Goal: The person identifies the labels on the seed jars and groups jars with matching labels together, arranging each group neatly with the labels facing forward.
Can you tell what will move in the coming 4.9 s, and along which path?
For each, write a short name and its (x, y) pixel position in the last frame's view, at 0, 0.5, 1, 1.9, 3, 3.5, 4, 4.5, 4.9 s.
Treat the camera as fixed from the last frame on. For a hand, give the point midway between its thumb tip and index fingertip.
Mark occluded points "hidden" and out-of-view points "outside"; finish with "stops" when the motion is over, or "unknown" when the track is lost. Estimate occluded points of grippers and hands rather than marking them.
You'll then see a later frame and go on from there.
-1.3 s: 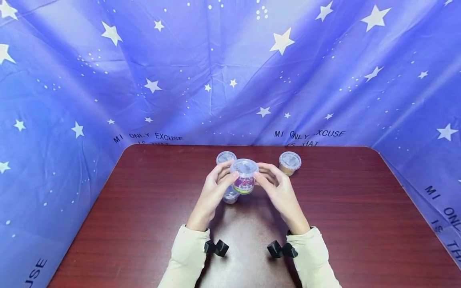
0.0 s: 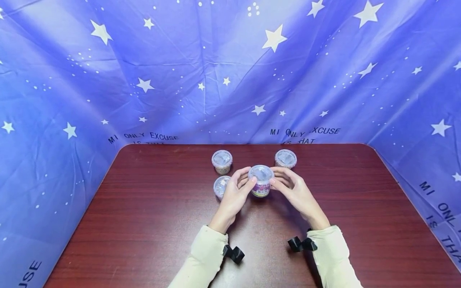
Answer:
left hand: (257, 173) (258, 178) (258, 182) (259, 180) (271, 157) (276, 153) (277, 149) (281, 151) (282, 155)
right hand: (274, 175) (273, 181) (272, 185) (274, 186) (293, 168) (298, 161) (303, 157) (301, 158) (297, 160)

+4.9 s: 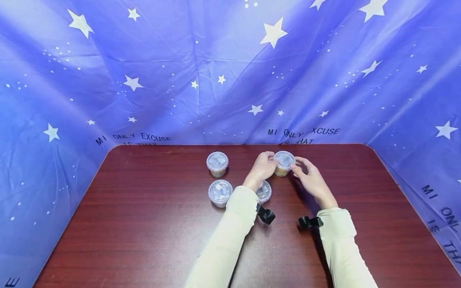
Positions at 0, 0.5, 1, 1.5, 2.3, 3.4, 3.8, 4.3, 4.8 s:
clear seed jar with yellow label: (283, 163) (284, 161) (284, 159) (284, 161) (272, 170) (249, 180) (245, 180) (243, 181) (242, 183)
left hand: (280, 157) (282, 155) (281, 153) (280, 154) (268, 161) (243, 171) (240, 174) stops
right hand: (296, 162) (295, 160) (296, 158) (296, 160) (286, 167) (265, 174) (259, 175) (257, 176) (255, 176)

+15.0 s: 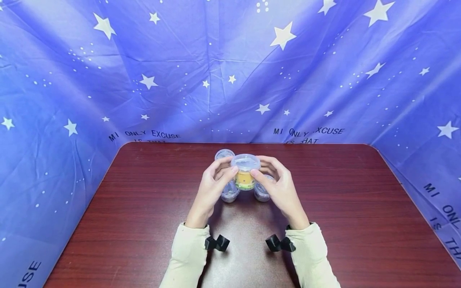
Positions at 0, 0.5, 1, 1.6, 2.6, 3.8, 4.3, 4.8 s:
clear seed jar with yellow label: (245, 172) (245, 172) (243, 173) (242, 174) (244, 174) (253, 161) (254, 157) (253, 158)
left hand: (238, 164) (242, 165) (239, 164) (237, 164) (239, 165) (250, 155) stops
right hand: (256, 165) (255, 167) (257, 166) (254, 166) (256, 164) (263, 153) stops

